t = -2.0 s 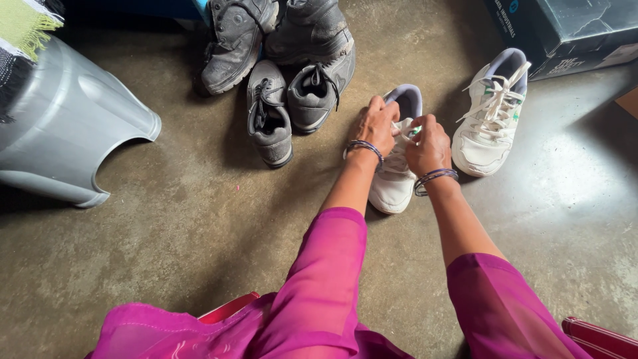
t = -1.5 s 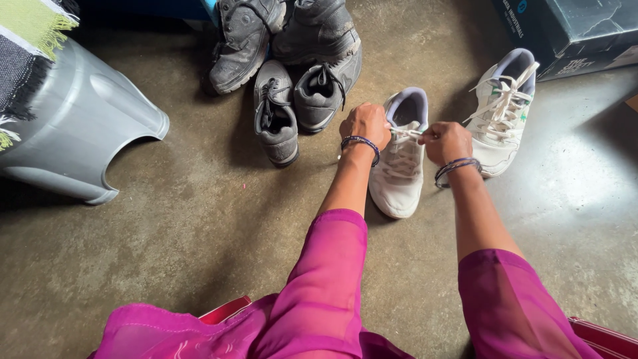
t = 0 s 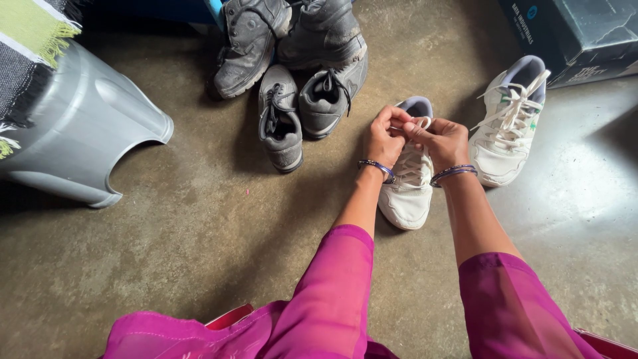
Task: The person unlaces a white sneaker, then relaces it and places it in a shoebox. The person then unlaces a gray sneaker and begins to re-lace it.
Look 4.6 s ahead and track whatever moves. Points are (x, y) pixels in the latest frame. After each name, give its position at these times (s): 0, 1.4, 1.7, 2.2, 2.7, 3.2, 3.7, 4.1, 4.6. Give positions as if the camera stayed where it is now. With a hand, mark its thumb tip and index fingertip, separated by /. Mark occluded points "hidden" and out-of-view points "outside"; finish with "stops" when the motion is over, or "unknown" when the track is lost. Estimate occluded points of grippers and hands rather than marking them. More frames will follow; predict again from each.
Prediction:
left hand: (411, 130)/(411, 120) (407, 131)/(408, 130) (412, 128)/(409, 136) (412, 120)/(407, 123) (385, 120)/(382, 122) (408, 121)/(402, 122) (400, 120)/(396, 120) (404, 130)/(411, 121) (404, 145)/(409, 135)
right hand: (408, 126)/(411, 125) (413, 139)/(417, 128) (418, 133)/(424, 123) (420, 133)/(427, 130) (431, 149)/(434, 148) (424, 147)/(425, 146) (411, 155)/(409, 158) (440, 142)/(435, 139) (415, 160)/(421, 149)

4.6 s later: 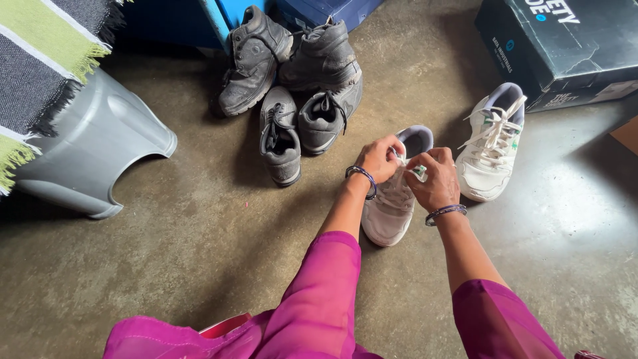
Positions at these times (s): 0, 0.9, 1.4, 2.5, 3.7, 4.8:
left hand: (396, 161)/(400, 152) (401, 174)/(395, 171) (400, 171)/(394, 170) (391, 172)/(388, 169) (410, 171)/(395, 157) (399, 157)/(400, 151)
right hand: (406, 175)/(412, 164) (407, 176)/(408, 178) (394, 183)/(407, 181) (401, 184)/(403, 185) (401, 185)/(402, 186) (422, 156)/(428, 146)

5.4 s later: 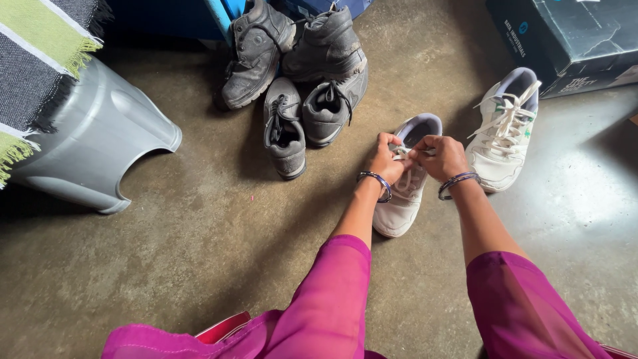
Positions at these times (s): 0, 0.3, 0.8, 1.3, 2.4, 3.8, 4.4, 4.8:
white sneaker with lavender lining: (408, 177) (413, 176) (404, 176) (408, 176) (409, 175) (408, 175) (428, 140) (435, 131)
left hand: (412, 164)/(397, 141) (409, 161)/(401, 144) (410, 153)/(403, 143) (400, 149)/(400, 144) (397, 154)/(393, 149) (375, 159)/(377, 155) (407, 150)/(395, 128) (419, 146)/(411, 124)
right hand: (412, 155)/(416, 149) (415, 153)/(419, 149) (440, 138)/(451, 137) (406, 174)/(419, 169) (424, 160)/(427, 152) (457, 165)/(441, 176) (465, 147)/(469, 141) (455, 170)/(470, 155)

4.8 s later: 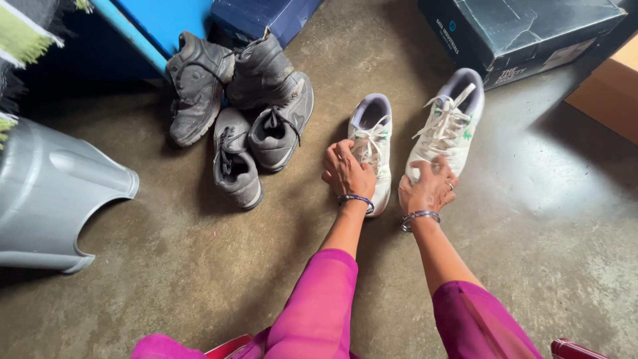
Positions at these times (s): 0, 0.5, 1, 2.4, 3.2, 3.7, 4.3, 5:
white sneaker with lavender lining: (372, 152) (374, 147) (365, 122) (358, 129) (358, 129) (332, 124) (345, 112) (377, 106)
white sneaker with lavender lining: (447, 132) (452, 130) (410, 147) (409, 154) (422, 126) stops
navy Red Tape shoebox: (265, 18) (265, 18) (265, 18) (265, 18) (265, 18) (265, 18) (265, 18) (255, 9)
left hand: (364, 165)/(352, 145) (391, 172)/(353, 131) (375, 139)/(362, 109) (396, 129)/(390, 132) (351, 132)/(353, 120) (295, 70)/(298, 54) (296, 41)/(292, 35) (292, 22)/(272, 19)
right hand: (405, 181)/(417, 164) (416, 155)/(474, 145) (423, 170)/(441, 153) (411, 125)/(409, 131) (407, 112)/(409, 98) (354, 111)/(345, 95) (342, 118)/(336, 105) (335, 118)/(338, 81)

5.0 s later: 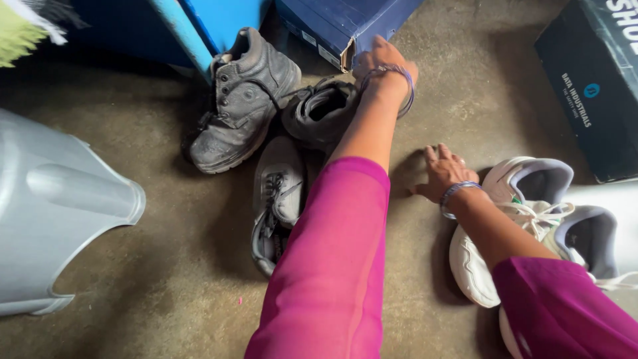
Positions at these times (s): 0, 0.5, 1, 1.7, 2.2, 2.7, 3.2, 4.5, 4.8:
white sneaker with lavender lining: (510, 221) (510, 221) (510, 221) (510, 221) (521, 303) (531, 332) (597, 308) (497, 106) (467, 116)
navy Red Tape shoebox: (344, 24) (342, 21) (346, 16) (460, 48) (530, 118) (544, 158) (505, 154) (493, 134) (496, 136)
left hand: (395, 61)/(367, 47) (335, 31)/(319, 82) (345, 37)/(331, 65) (471, 96)/(403, 104) (552, 186)/(523, 149) (555, 205)/(553, 190) (423, 109)/(404, 121) (467, 187)/(468, 169) (465, 188)/(468, 174)
right hand: (413, 194)/(427, 145) (409, 186)/(414, 141) (414, 175)/(413, 140) (459, 196)/(464, 180) (511, 252)/(510, 247) (515, 291)/(527, 276) (604, 255)/(612, 236) (488, 105)/(506, 96) (482, 121)/(480, 96)

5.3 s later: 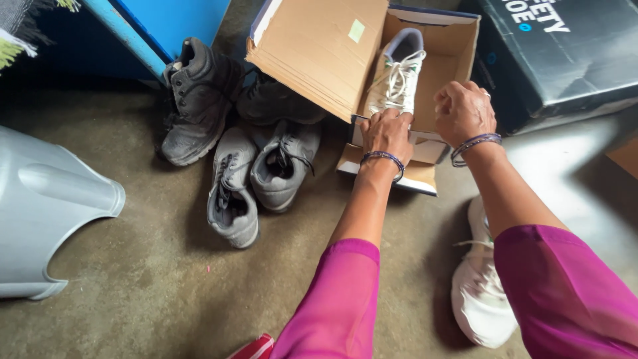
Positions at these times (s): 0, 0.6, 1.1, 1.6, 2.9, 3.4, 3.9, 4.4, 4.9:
white sneaker with lavender lining: (483, 274) (504, 296) (513, 274) (519, 163) (430, 68) (428, 76) (430, 67) (429, 71) (426, 64)
left hand: (402, 135)/(411, 121) (453, 168)/(460, 156) (435, 165)/(445, 153) (393, 129)/(406, 116) (393, 124)/(400, 103) (389, 125)/(376, 94) (390, 117)/(370, 91) (387, 127)/(370, 71) (390, 128)/(374, 79)
right hand: (443, 108)/(440, 102) (469, 247)/(495, 236) (483, 213)/(497, 198) (517, 102)/(531, 83) (437, 73)/(448, 59) (436, 82)/(439, 61) (407, 117)/(418, 46) (416, 97)/(439, 51) (441, 65)/(455, 36)

